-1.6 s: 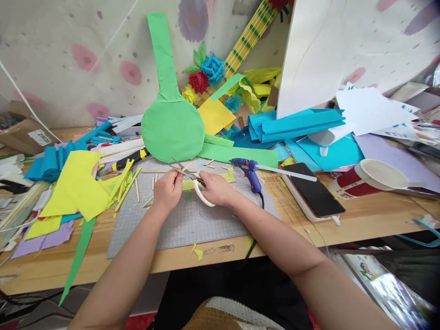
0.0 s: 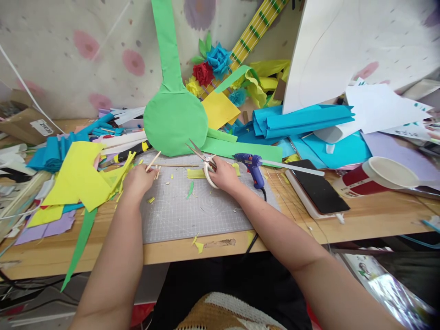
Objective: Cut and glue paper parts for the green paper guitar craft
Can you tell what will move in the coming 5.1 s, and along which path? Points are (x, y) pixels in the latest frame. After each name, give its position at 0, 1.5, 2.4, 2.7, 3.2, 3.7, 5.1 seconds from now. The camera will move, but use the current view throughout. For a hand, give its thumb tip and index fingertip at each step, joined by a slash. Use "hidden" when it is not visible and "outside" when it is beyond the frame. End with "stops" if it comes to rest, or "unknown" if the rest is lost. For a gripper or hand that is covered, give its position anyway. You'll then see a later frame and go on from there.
white-handled scissors: (206, 162) (221, 155) (221, 154) (212, 156) (202, 168) (196, 174) (206, 169)
short wooden stick: (153, 161) (200, 166) (201, 165) (177, 157) (171, 150) (187, 160) (195, 158)
left hand: (157, 170)/(152, 174) (194, 173)/(195, 174) (193, 172)/(194, 177) (174, 165)/(175, 167) (170, 160)/(174, 165) (184, 168)/(186, 172) (185, 169)/(188, 172)
right hand: (206, 168)/(211, 167) (206, 162)/(212, 158) (205, 162)/(213, 158) (210, 166)/(214, 162) (196, 179)/(206, 172) (195, 179)/(203, 176) (203, 173)/(208, 172)

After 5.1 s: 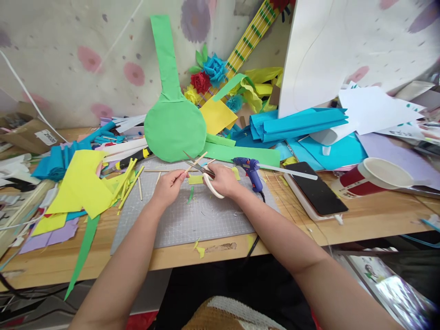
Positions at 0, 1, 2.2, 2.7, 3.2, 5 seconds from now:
white-handled scissors: (206, 173) (206, 169) (208, 135) (178, 138) (176, 142) (211, 150)
green paper guitar body: (175, 126) (175, 126) (174, 128) (141, 130) (126, 137) (121, 138)
short wooden stick: (195, 163) (187, 161) (144, 139) hidden hidden hidden
left hand: (185, 174)/(189, 177) (182, 171)/(184, 175) (155, 149)/(152, 150) unknown
right hand: (203, 178)/(208, 177) (205, 172)/(210, 172) (197, 139)/(206, 136) (173, 148)/(177, 140) (173, 153)/(177, 148) (205, 158)/(209, 155)

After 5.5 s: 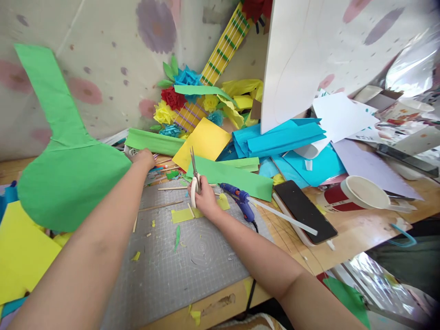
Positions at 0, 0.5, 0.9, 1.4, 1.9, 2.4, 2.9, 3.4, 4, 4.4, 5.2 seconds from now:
white-handled scissors: (195, 180) (195, 179) (196, 178) (195, 177) (197, 183) (195, 195) (204, 191) (206, 189) (204, 189) (205, 190) (201, 192)
long wooden stick: hidden hidden (174, 136) (116, 127) (170, 212) (170, 228) (198, 232) (208, 231) (196, 223) (198, 224) (163, 193)
left hand: (155, 161)/(148, 156) (156, 157)/(157, 156) (159, 147)/(162, 146) (130, 137)/(133, 141) (175, 218)/(174, 221) (175, 226)/(177, 225) (181, 192)/(181, 190) (192, 196)/(197, 192) (175, 197)/(178, 192) (206, 245)/(203, 242) (177, 208)/(178, 202)
right hand: (191, 190)/(195, 186) (190, 190)/(195, 185) (191, 190)/(195, 185) (189, 189)/(194, 183) (181, 197)/(190, 190) (179, 211)/(186, 203) (193, 204)/(197, 201) (195, 198)/(199, 194) (192, 196)/(198, 190) (190, 198)/(199, 193) (191, 207)/(197, 198)

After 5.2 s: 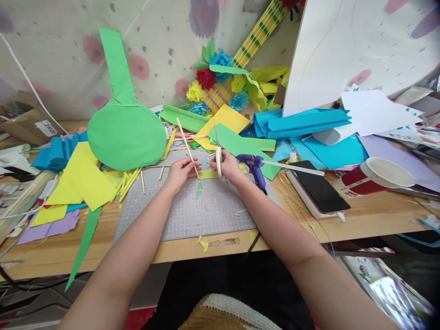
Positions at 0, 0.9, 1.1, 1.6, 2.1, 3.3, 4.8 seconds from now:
white-handled scissors: (219, 154) (212, 157) (211, 157) (214, 154) (215, 154) (208, 162) (205, 168)
long wooden stick: (188, 148) (197, 147) (198, 147) (206, 153) (207, 152) (172, 156) (167, 156)
left hand: (197, 162)/(198, 160) (206, 175)/(206, 168) (206, 175)/(207, 167) (208, 181)/(210, 175) (207, 182)/(209, 176) (191, 162)/(189, 160) (186, 168)/(182, 165)

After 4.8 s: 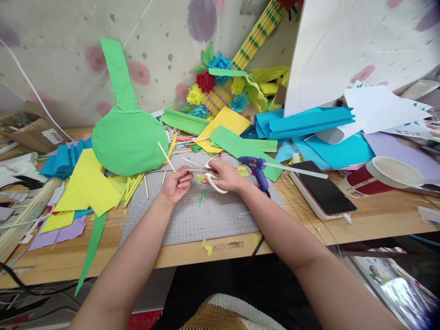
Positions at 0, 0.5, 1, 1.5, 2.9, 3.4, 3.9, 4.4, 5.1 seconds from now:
white-handled scissors: (207, 171) (204, 173) (215, 162) (225, 156) (218, 158) (217, 159) (211, 166) (205, 173) (205, 173)
long wooden stick: (169, 161) (169, 160) (209, 157) (212, 161) (207, 159) (207, 159) (186, 139) (195, 140) (194, 140)
left hand: (188, 172)/(184, 170) (187, 172)/(183, 169) (205, 177)/(202, 168) (203, 171)/(207, 168) (206, 180)/(207, 182) (206, 182)/(205, 182) (193, 166)/(193, 167) stops
right hand: (203, 180)/(211, 174) (201, 180)/(212, 177) (203, 174)/(210, 167) (209, 161)/(214, 162) (203, 170)/(212, 165) (202, 169)/(210, 166) (203, 174)/(213, 169) (199, 185)/(211, 176) (206, 178)/(211, 178)

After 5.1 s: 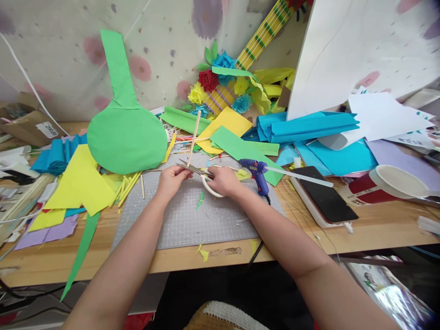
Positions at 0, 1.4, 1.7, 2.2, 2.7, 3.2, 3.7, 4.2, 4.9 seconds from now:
long wooden stick: (194, 140) (202, 145) stops

